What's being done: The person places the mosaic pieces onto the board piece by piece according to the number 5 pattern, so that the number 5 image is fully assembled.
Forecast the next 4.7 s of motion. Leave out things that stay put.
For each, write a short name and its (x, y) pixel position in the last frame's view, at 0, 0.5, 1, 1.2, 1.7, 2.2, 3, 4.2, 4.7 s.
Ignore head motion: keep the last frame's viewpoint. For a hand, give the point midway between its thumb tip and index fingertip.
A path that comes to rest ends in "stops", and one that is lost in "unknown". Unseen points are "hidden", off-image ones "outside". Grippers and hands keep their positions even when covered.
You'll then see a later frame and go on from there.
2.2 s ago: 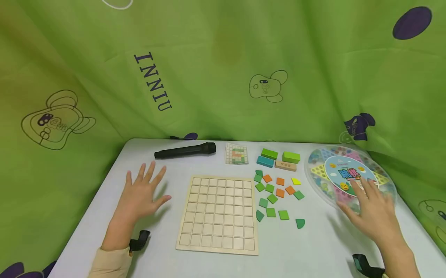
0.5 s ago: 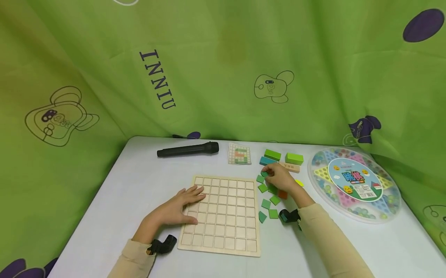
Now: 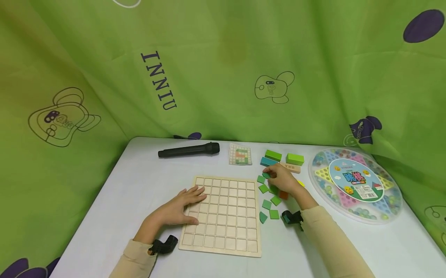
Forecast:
dark green quarter-circle tile: (266, 175) (266, 174) (257, 179) (249, 181) (241, 186) (221, 187) (215, 191) stops
right hand: (266, 177) (266, 176) (254, 180) (246, 183) (238, 188) (220, 188) (215, 191) (274, 177) (275, 180)

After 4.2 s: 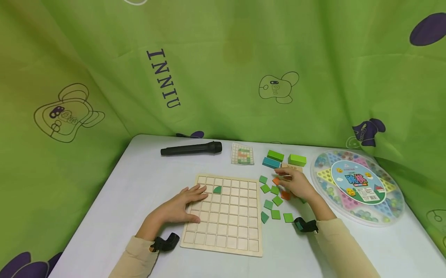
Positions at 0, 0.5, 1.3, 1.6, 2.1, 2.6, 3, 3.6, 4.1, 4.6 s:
orange square tile: (276, 181) (276, 180) (230, 185) (218, 193) (215, 197) stops
orange square tile: (285, 195) (285, 195) (285, 195) (285, 195) (285, 195) (285, 195) (285, 195) (285, 194) (259, 194) (217, 203)
right hand: (276, 177) (277, 180) (230, 185) (215, 195) (214, 198) (227, 194) (272, 190) (287, 196) (260, 196) (217, 204)

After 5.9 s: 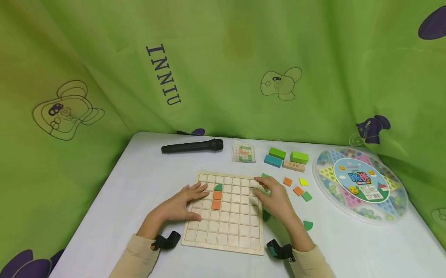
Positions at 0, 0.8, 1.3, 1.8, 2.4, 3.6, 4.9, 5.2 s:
orange square tile: (287, 181) (287, 182) (284, 180) (244, 197) (225, 205) stops
orange square tile: (298, 191) (298, 191) (298, 191) (298, 191) (298, 191) (298, 191) (262, 195) (241, 204)
right hand: (254, 186) (289, 182) (285, 181) (245, 199) (224, 206) (295, 185) (262, 196) (241, 205)

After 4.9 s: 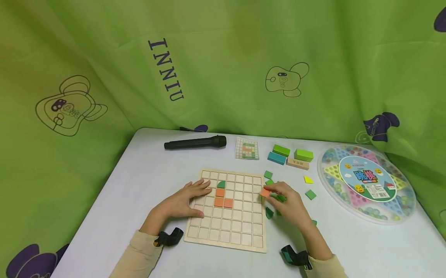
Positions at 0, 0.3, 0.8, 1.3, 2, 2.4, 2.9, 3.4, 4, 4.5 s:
orange square tile: (266, 193) (244, 202) (238, 204) stops
green square tile: (268, 175) (268, 175) (268, 175) (268, 175) (268, 175) (268, 175) (268, 174) (247, 177) (230, 184) (230, 185)
right hand: (265, 194) (244, 203) (237, 206) (241, 202) (272, 173) (268, 174) (269, 174) (247, 178) (230, 186) (229, 187)

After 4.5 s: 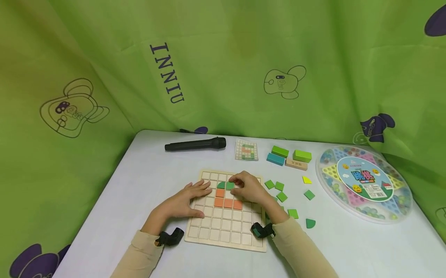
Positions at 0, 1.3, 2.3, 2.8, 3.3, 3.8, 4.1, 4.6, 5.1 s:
light green square tile: (270, 184) (270, 183) (239, 183) stops
light green square tile: (279, 186) (279, 186) (279, 186) (279, 186) (279, 186) (279, 186) (279, 187) (278, 185) (259, 186)
right hand: (229, 187) (271, 183) (238, 184) (238, 188) (253, 179) (283, 182) (280, 185) (281, 186) (262, 187)

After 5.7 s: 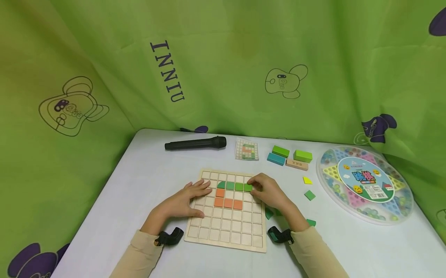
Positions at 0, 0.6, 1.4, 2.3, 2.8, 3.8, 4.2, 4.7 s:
yellow quarter-circle tile: (307, 181) (307, 181) (306, 180) (291, 184) (258, 199) (247, 206) stops
right hand: (249, 188) (261, 182) (308, 179) (292, 182) (258, 199) (245, 205) (257, 196) (283, 197)

